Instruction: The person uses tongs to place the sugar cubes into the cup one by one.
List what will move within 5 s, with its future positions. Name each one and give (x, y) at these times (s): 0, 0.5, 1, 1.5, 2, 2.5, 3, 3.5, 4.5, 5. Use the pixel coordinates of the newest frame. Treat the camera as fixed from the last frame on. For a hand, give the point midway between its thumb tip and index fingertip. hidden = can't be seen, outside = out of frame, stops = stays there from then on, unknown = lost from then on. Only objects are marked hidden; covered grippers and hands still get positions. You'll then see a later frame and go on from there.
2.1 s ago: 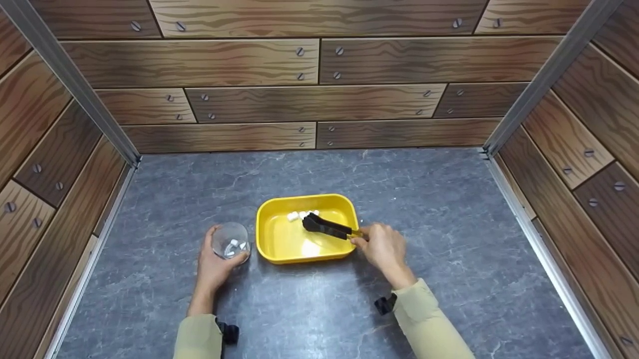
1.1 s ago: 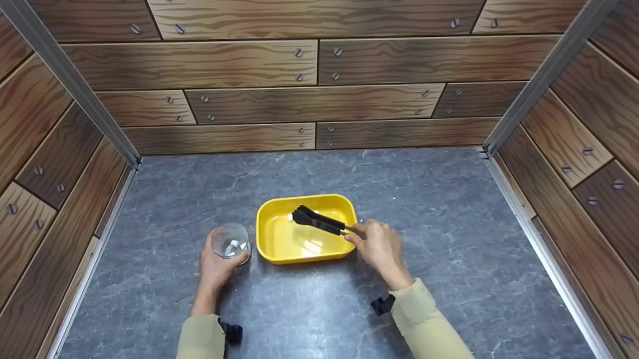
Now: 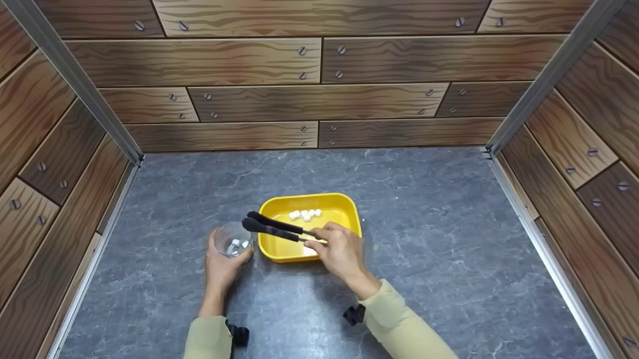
black-tipped metal tongs: (285, 230) (271, 234) (272, 231) (292, 225) (313, 224) (333, 217) (335, 220) (333, 226) stops
right hand: (317, 241) (303, 244) (304, 241) (322, 236) (342, 233) (358, 227) (361, 231) (358, 235) stops

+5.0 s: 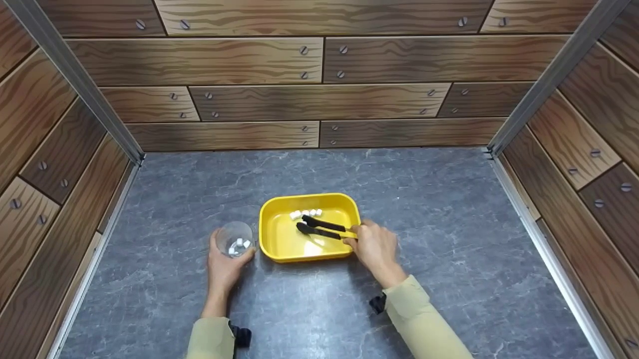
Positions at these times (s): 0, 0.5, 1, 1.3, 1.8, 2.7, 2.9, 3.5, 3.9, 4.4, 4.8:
black-tipped metal tongs: (332, 230) (331, 232) (331, 231) (330, 230) (331, 227) (310, 223) (301, 226) (279, 233) (282, 227) (314, 220) (332, 220)
right hand: (355, 238) (355, 240) (355, 239) (355, 239) (356, 237) (341, 235) (333, 237) (311, 243) (314, 239) (341, 231) (358, 232)

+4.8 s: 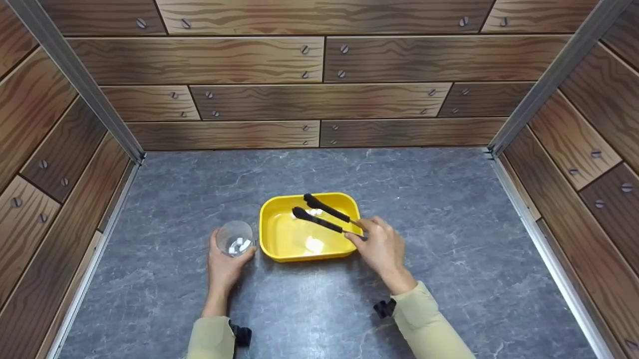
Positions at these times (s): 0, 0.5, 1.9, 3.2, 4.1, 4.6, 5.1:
black-tipped metal tongs: (332, 219) (342, 222) (341, 223) (340, 225) (332, 227) (324, 226) (301, 228)
right hand: (358, 232) (367, 233) (366, 236) (365, 237) (361, 238) (354, 238) (333, 241)

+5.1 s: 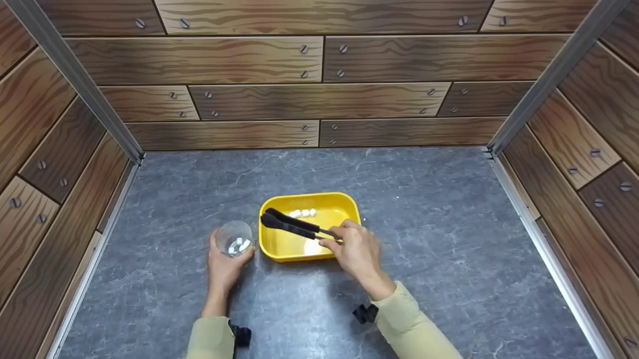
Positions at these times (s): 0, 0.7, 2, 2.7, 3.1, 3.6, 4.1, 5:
black-tipped metal tongs: (301, 227) (275, 235) (331, 220) (339, 223) (339, 224) (336, 223) (334, 226) (332, 229)
right hand: (332, 240) (308, 245) (356, 231) (364, 233) (364, 234) (362, 234) (360, 236) (358, 239)

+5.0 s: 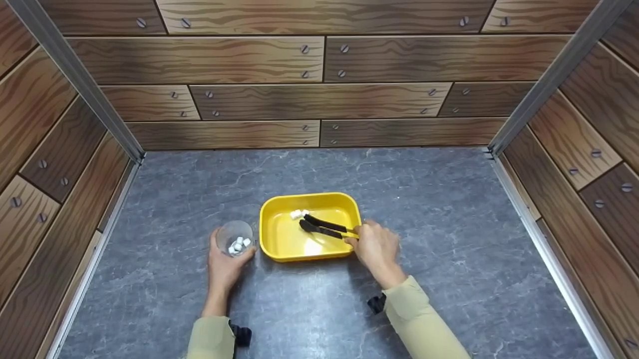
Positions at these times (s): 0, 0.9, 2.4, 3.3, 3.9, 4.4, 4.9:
black-tipped metal tongs: (332, 229) (331, 227) (305, 225) (282, 230) (310, 225) (322, 223) (330, 222)
right hand: (358, 239) (357, 237) (338, 237) (315, 242) (340, 236) (352, 232) (358, 232)

